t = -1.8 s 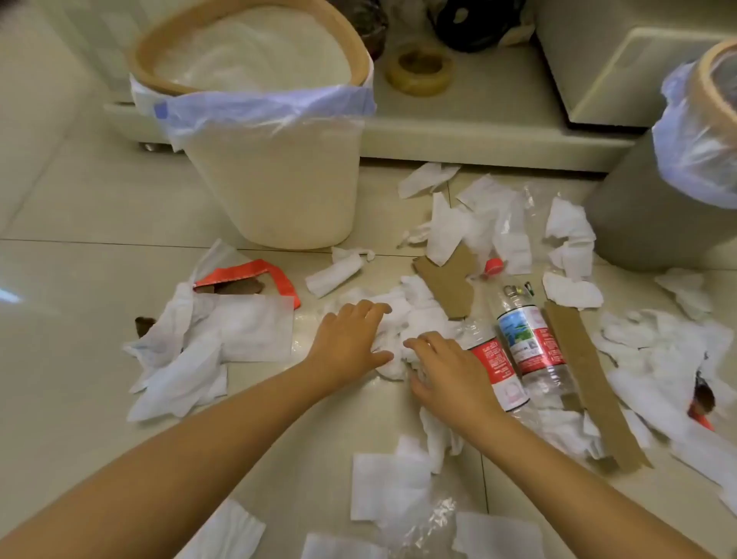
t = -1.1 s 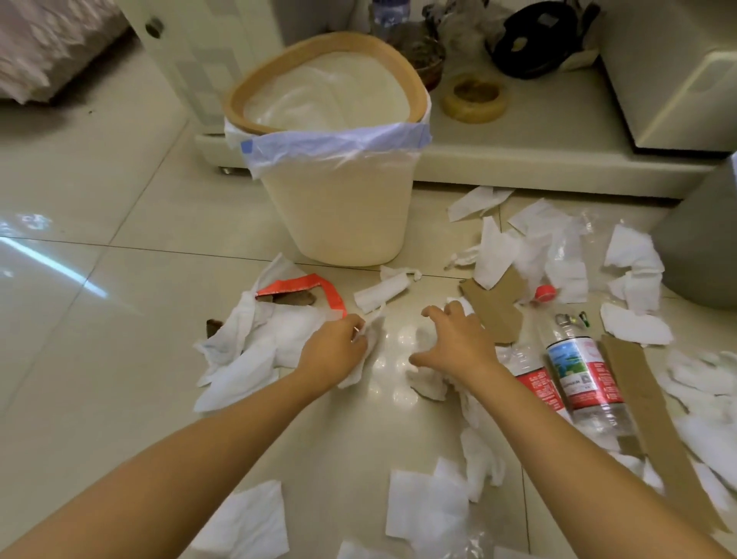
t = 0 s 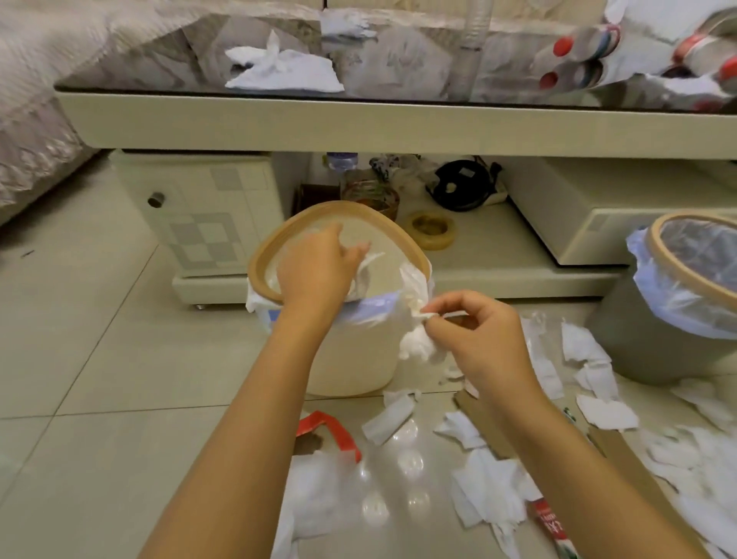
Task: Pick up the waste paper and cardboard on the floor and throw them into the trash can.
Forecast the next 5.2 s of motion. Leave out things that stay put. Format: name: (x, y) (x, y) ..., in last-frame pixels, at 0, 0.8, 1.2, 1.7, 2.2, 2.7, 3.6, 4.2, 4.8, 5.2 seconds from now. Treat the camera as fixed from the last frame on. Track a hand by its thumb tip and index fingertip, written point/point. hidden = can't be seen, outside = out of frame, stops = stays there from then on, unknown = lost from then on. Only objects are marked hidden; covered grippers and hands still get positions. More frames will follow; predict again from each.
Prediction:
white paper sheet with red strip: (322, 478) (322, 478) (322, 478) (336, 451) (313, 415) (342, 412) hidden hidden hidden hidden
folded white tissue: (390, 417) (390, 417) (390, 417) (390, 417) (376, 426) hidden hidden hidden hidden hidden
bunch of white tissues: (283, 536) (283, 536) (283, 536) (283, 536) (283, 536) (283, 536) (283, 536) (281, 487) (303, 534) (318, 506)
left hand: (363, 236)/(340, 220) (344, 352)/(345, 323) (299, 504)/(296, 417) (318, 443)/(325, 417) (313, 409)/(306, 382) (325, 382)/(324, 377) (301, 234)/(298, 218) (291, 511)/(310, 419) outside/(295, 466) (333, 500)/(333, 428)
right hand: (423, 321)/(420, 314) (348, 379)/(335, 374) (340, 442)/(335, 440) (400, 431)/(394, 415) (379, 439)/(378, 403) (377, 416)/(385, 420) (364, 256)/(379, 229) (348, 435)/(340, 427) (322, 509)/(314, 435) (317, 513)/(307, 484)

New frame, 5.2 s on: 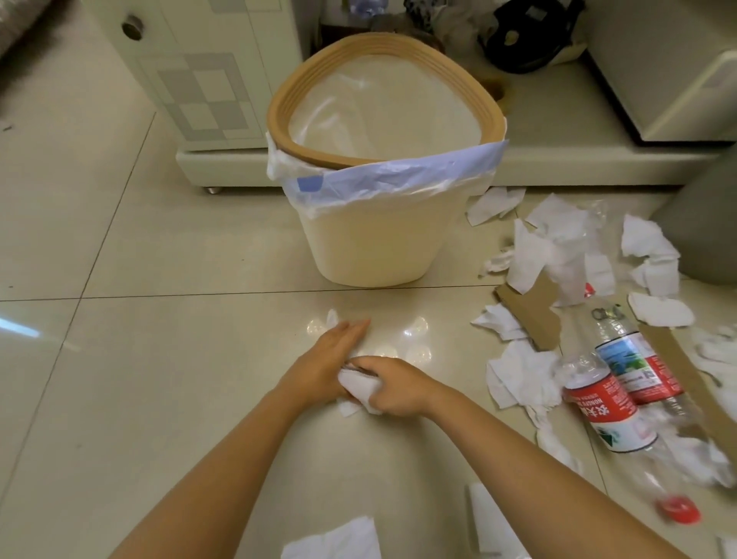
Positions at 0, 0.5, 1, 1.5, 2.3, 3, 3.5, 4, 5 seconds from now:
bunch of white tissues: (358, 386) (439, 318) (508, 334) (482, 362) (404, 299) (371, 312) (396, 287) (467, 77) (362, 144)
crumpled white paper: (525, 375) (525, 375) (518, 370) (510, 358) (474, 323) (447, 309) (460, 302) (590, 180) hidden
short brown cardboard piece: (532, 309) (532, 309) (532, 309) (532, 309) (452, 283) (442, 275) (456, 246) (556, 108) hidden
left hand: (369, 381)/(367, 317) (438, 335)/(438, 299) (484, 353)/(516, 305) (474, 391)/(499, 372) (401, 320)/(405, 288) (371, 330)/(374, 300) (407, 303)/(404, 275) (468, 117)/(469, 98) (320, 27)/(310, 31)
right hand: (357, 392)/(343, 367) (476, 341)/(485, 309) (497, 383)/(541, 347) (472, 369)/(521, 318) (457, 325)/(469, 318) (441, 303)/(463, 271) (468, 273)/(471, 257) (591, 136)/(595, 125) (439, 8)/(435, 27)

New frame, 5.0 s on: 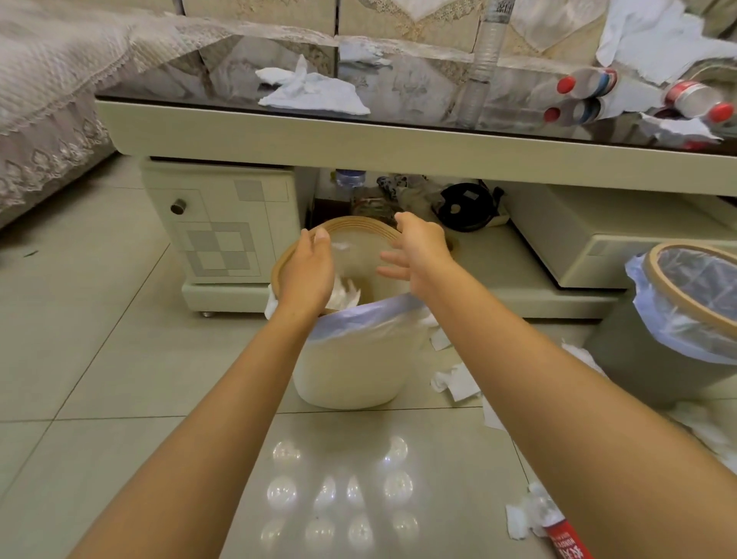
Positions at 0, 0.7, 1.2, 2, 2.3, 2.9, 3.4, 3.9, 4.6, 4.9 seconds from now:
layered white tissues: outside outside outside outside outside outside outside outside outside (413, 455)
wrinkled white tissue sheet: hidden hidden hidden outside outside outside outside outside outside (396, 457)
square white tissue with clear plastic wrap: hidden outside outside outside outside outside outside outside outside (465, 546)
left hand: (316, 228)/(309, 223) (504, 441)/(505, 419) outside/(561, 509) outside outside outside outside outside outside (385, 462)/(396, 434)
right hand: (395, 220)/(394, 225) (539, 445)/(528, 439) (612, 553)/(603, 543) outside outside outside outside outside outside (507, 524)/(493, 514)

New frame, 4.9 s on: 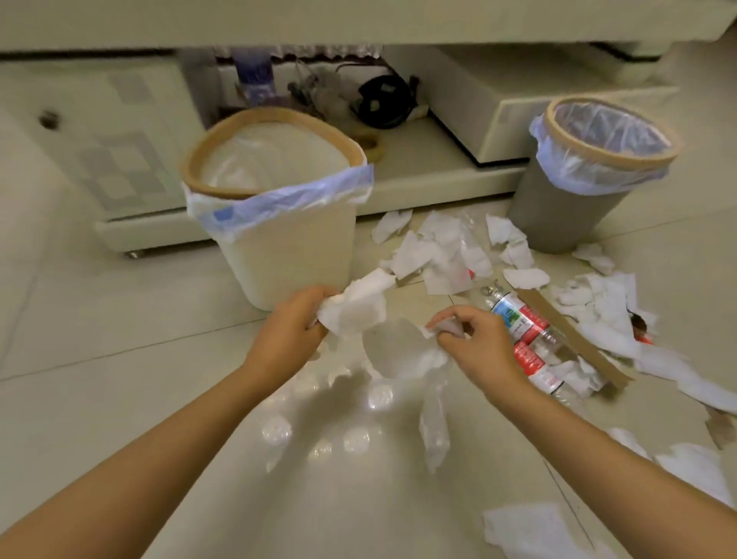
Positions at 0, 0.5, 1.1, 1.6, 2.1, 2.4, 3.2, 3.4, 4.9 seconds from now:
layered white tissues: (357, 304) (303, 127) hidden hidden hidden hidden hidden hidden hidden
wrinkled white tissue sheet: (346, 313) (296, 136) hidden hidden hidden hidden hidden hidden hidden
square white tissue with clear plastic wrap: (405, 349) (330, 182) (287, 129) hidden hidden hidden hidden hidden hidden
bundle of white tissues and clear plastic: (443, 251) (443, 251) (443, 251) (443, 251) (443, 251) (443, 251) (443, 251) (444, 247) (458, 237)
left hand: (335, 318)/(341, 294) (269, 135)/(275, 101) (210, 107)/(237, 122) (260, 136)/(270, 132) (443, 260)/(442, 246) (504, 224)/(500, 212) (436, 252)/(424, 227) (428, 276)/(415, 242) (434, 223)/(431, 222)
right hand: (440, 337)/(427, 328) (362, 161)/(351, 151) (323, 115)/(311, 97) (309, 161)/(300, 148) (462, 303)/(456, 288) (581, 275)/(575, 261) (493, 233)/(493, 224) (469, 241)/(467, 231) (488, 237)/(488, 228)

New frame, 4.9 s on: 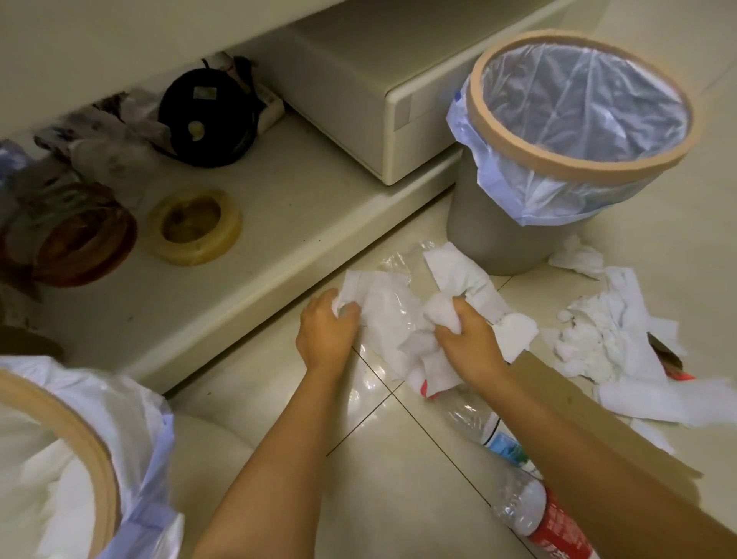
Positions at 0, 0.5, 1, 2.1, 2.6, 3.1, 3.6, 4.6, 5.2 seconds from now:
bundle of white tissues and clear plastic: (394, 325) (380, 323) (383, 347) (275, 281) outside outside outside outside hidden
left hand: (351, 304)/(346, 297) (367, 305)/(347, 319) (361, 294)/(349, 315) (111, 244)/(94, 276) outside outside outside (291, 379)/(266, 363) (529, 334)/(512, 289)
right hand: (438, 323)/(433, 300) (408, 350)/(416, 349) (415, 353)/(409, 338) (294, 284)/(314, 321) outside outside/(7, 428) (44, 528)/outside (297, 450)/(294, 414) (568, 429)/(577, 385)

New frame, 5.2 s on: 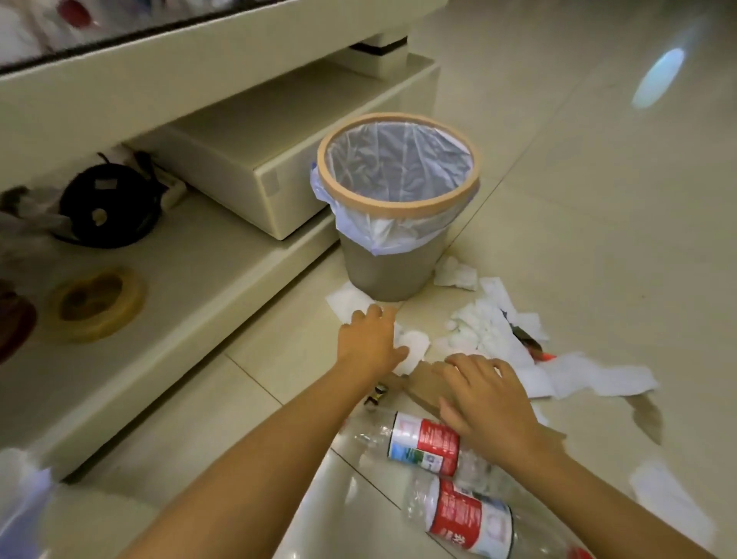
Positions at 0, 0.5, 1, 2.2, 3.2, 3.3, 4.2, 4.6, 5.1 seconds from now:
white paper scraps: (355, 305) (355, 305) (404, 329) (222, 304) outside outside hidden hidden hidden
crumpled white tissue wad: (481, 332) (481, 332) (472, 329) (289, 277) outside outside hidden hidden hidden
loose white tissue: hidden hidden hidden (331, 400) outside outside (262, 460) (282, 469) (381, 369)
left hand: (408, 345)/(391, 310) (419, 361)/(383, 304) (410, 332)/(397, 316) (206, 321)/(195, 302) outside outside (316, 462)/(279, 398) (304, 433)/(308, 419) (396, 401)/(386, 353)
right hand: (444, 419)/(441, 378) (468, 391)/(467, 351) (457, 364)/(458, 316) (292, 291)/(288, 281) outside outside (400, 432)/(383, 401) (474, 458)/(459, 419) (491, 446)/(489, 407)

